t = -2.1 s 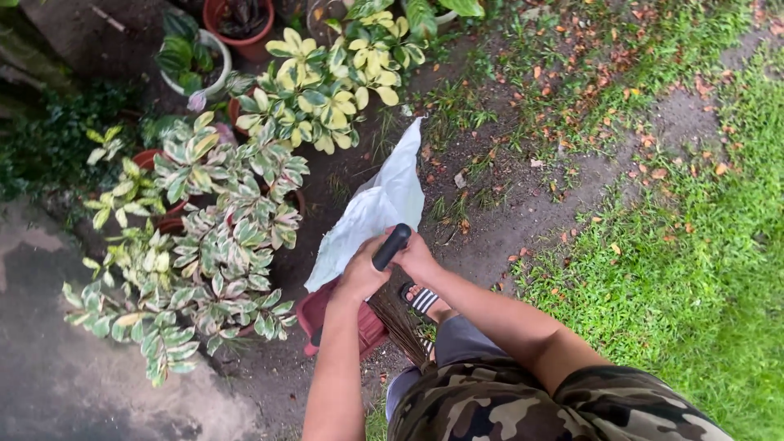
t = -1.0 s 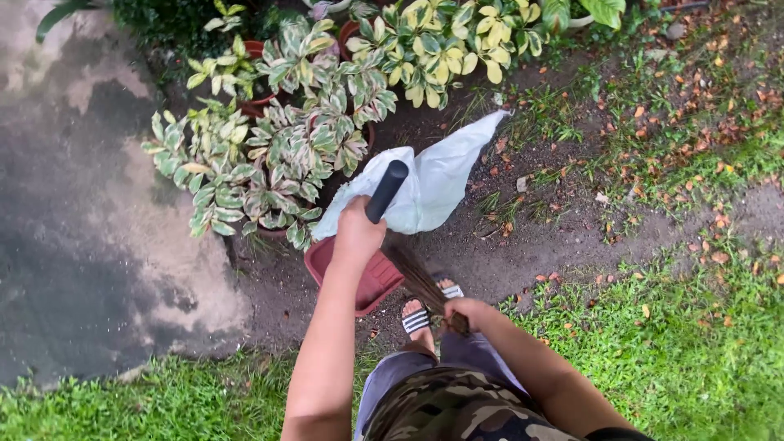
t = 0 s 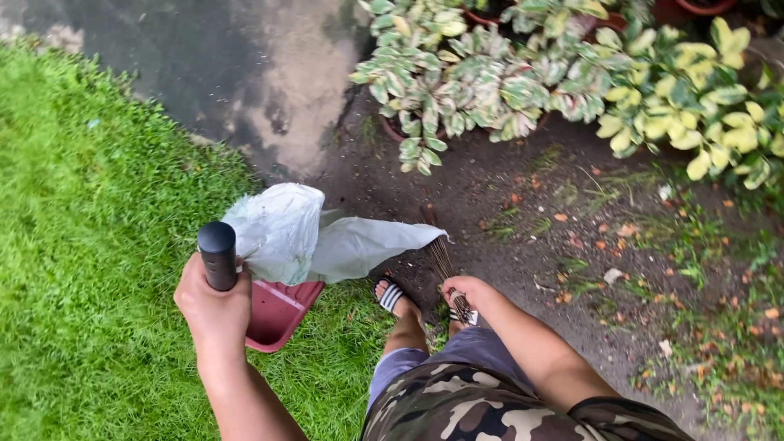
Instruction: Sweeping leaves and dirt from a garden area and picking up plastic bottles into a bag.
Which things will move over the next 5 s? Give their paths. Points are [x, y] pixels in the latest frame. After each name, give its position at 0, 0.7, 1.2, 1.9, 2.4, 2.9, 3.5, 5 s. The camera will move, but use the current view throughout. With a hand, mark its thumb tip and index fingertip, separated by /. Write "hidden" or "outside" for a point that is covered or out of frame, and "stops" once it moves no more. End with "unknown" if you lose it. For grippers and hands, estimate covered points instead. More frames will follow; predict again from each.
pale green woven sack: [318, 241] [220, 191] [191, 51] outside outside outside outside outside
red long-handled dustpan: [276, 309] [93, 235] [6, 5] outside outside outside outside outside
stick broom: [443, 267] [311, 138] outside outside outside outside outside outside
left hand: [240, 268]/[226, 267] [78, 174]/[70, 173] outside outside outside outside outside outside
right hand: [443, 291]/[446, 293] [353, 189]/[358, 180] [215, 27]/[222, 18] outside outside outside outside outside

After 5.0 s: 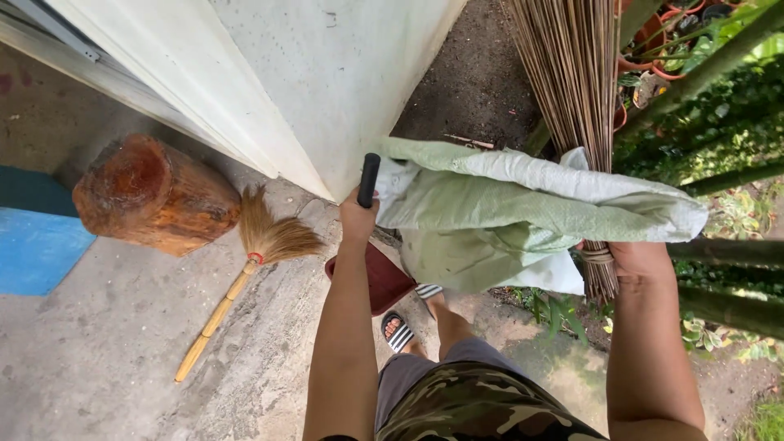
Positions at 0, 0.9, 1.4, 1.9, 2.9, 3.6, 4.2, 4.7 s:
pale green woven sack: [502, 214] [423, 179] [391, 137] [383, 170] stops
red long-handled dustpan: [374, 279] [370, 247] [360, 207] [329, 190] [211, 388] [219, 338] [291, 222] [283, 217]
stick broom: [576, 116] [505, 73] outside [395, 153] [216, 348] [372, 273] [386, 190] [358, 156]
left hand: [376, 199]/[373, 189] [371, 197]/[368, 189] [353, 163]/[351, 159] [356, 180]/[356, 166] [205, 402]/[188, 387] [216, 346]/[206, 333] [282, 242]/[279, 224] [282, 245]/[274, 231]
right hand: [595, 211]/[596, 194] [490, 140]/[493, 138] [427, 64]/[440, 39] [396, 187]/[397, 178] [236, 376]/[242, 360] [378, 257]/[377, 259] [396, 187]/[384, 187] [356, 163]/[352, 156]

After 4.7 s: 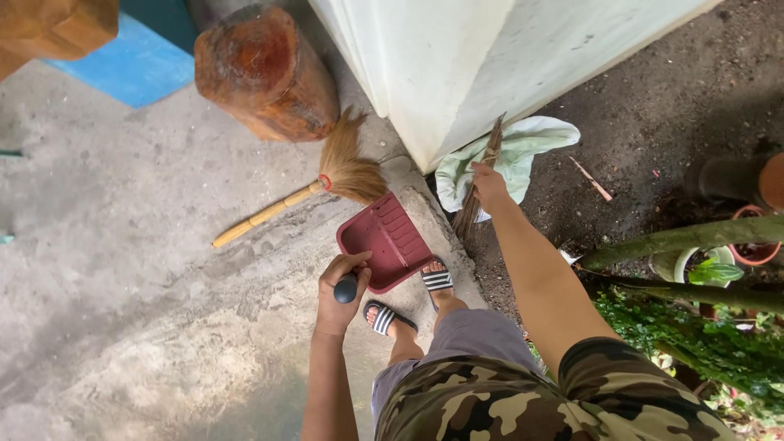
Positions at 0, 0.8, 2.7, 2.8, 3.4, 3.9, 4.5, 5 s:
red long-handled dustpan: [383, 243] [271, 266] [225, 258] [226, 235] [215, 220] [137, 207] outside outside
stick broom: [480, 178] [454, 174] [454, 174] [454, 174] [454, 174] [454, 174] hidden hidden
soft grass broom with yellow handle: [316, 186] [316, 186] [243, 52] [237, 40] [247, 52] [241, 48] stops
left hand: [368, 271]/[369, 254] [175, 312]/[168, 303] [70, 365]/[50, 363] [67, 352]/[51, 342] [38, 262]/[30, 256] outside outside outside
right hand: [472, 176]/[471, 163] [338, 245]/[339, 243] [265, 108]/[248, 97] [260, 100]/[242, 76] [290, 137]/[288, 112] [128, 192]/[118, 183] outside outside

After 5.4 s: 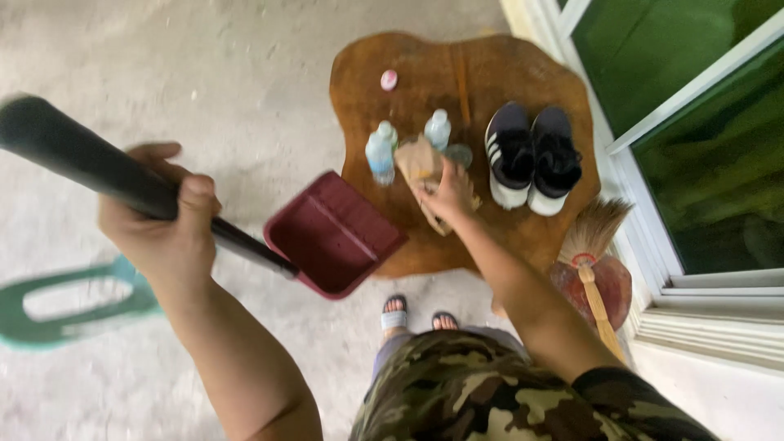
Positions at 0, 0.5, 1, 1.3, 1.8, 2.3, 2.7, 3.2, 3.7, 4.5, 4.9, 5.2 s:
red long-handled dustpan: [333, 235] [349, 212] [350, 204] [350, 204] [350, 204] [350, 204] [350, 204] [350, 204] hidden hidden hidden hidden
brown printed paper bag: [426, 178] [440, 202] [446, 209] [441, 221] [438, 205] [434, 197] [443, 224] [495, 323] outside outside outside outside
plastic bottle with blue label: [380, 159] [380, 159] [380, 159] [380, 159] [384, 161] [389, 163] [387, 164] [467, 231] outside outside outside outside
plastic bottle with green label: [387, 135] [387, 135] [387, 135] [387, 135] [390, 141] [394, 141] [395, 142] [496, 205] [637, 423] outside outside outside
plastic bottle with pale teal label: [437, 130] [437, 130] [437, 130] [437, 130] [436, 134] [435, 138] [457, 157] [550, 285] outside outside outside outside
left hand: [209, 179]/[178, 164] [239, 130]/[181, 108] [226, 179]/[93, 187] [349, 194]/[332, 174] [403, 152]/[382, 103] [390, 123]/[385, 117] [399, 128]/[390, 129] [494, 210]/[494, 192] outside outside outside outside
right hand: [419, 195]/[444, 162] [420, 200]/[431, 177] [468, 199]/[466, 189] [464, 191]/[458, 173] [427, 142]/[460, 108] [428, 138]/[434, 131] [457, 165]/[470, 153] [552, 298]/[571, 298] outside outside outside outside

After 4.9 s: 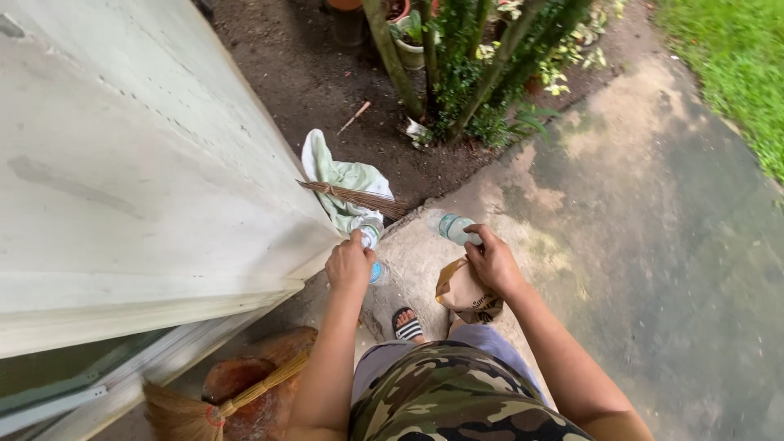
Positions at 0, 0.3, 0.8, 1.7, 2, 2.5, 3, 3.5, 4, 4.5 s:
pale green woven sack: [345, 186] [345, 186] [345, 186] [345, 186] [333, 170] [340, 175] [341, 173] [356, 196] [355, 199] [346, 175]
brown printed paper bag: [468, 292] [439, 130] [351, 33] [287, 52] [269, 52] [285, 65] [283, 71] [342, 127] [341, 133] [320, 41]
plastic bottle with blue label: [375, 271] [369, 243] [361, 205] [349, 176] [346, 178] [347, 170] [348, 173] [347, 165] [351, 161] [348, 132]
plastic bottle with green label: [369, 232] [354, 214] [342, 185] [331, 167] [330, 170] [331, 163] [334, 165] [334, 159] [339, 155] [334, 125]
plastic bottle with pale teal label: [454, 228] [427, 180] [372, 134] hidden hidden [334, 135] [347, 160] [357, 180] [357, 180] hidden
left hand: [367, 251]/[357, 239] [358, 231]/[347, 224] [351, 205]/[340, 200] [347, 188]/[336, 185] [347, 189]/[335, 186] [348, 182]/[337, 180] [350, 185]/[340, 183] [349, 179]/[339, 174] [353, 174]/[343, 169] [344, 139]/[337, 137]
right hand: [466, 244]/[467, 229] [444, 188]/[443, 177] [383, 138]/[385, 130] [340, 145]/[333, 143] [326, 135]/[322, 132] [339, 133]/[340, 129] [325, 156]/[321, 153] [365, 172]/[377, 175] [369, 178]/[376, 180] [367, 135]/[369, 136]

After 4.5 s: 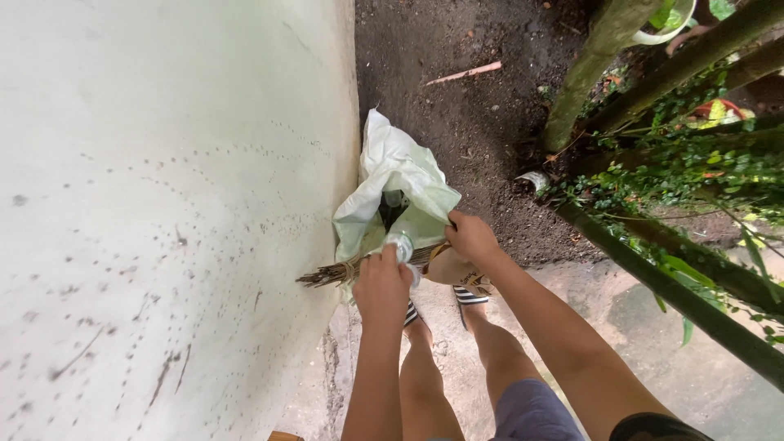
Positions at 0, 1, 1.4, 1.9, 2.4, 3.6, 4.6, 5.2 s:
pale green woven sack: [394, 190] [395, 198] [385, 187] [397, 194] [392, 191] [391, 212] [391, 219] [411, 217]
stick broom: [341, 272] [341, 272] [341, 272] [341, 272] [341, 272] [363, 331] [451, 277] [532, 269]
brown printed paper bag: [456, 268] [430, 281] [79, 376] [314, 238] [324, 259] [324, 259] [324, 259] hidden
left hand: [401, 268]/[393, 250] [427, 263]/[425, 251] [423, 259]/[421, 244] [429, 269]/[427, 245] [441, 278]/[433, 244] [394, 328]/[378, 313] [443, 304]/[436, 295] [493, 296]/[480, 268]
right hand: [448, 227]/[451, 224] [449, 224]/[454, 221] [427, 196]/[427, 183] [407, 220]/[400, 211] [389, 224]/[395, 218] [425, 196]/[409, 200] [454, 269]/[449, 278] [533, 295]/[529, 270]

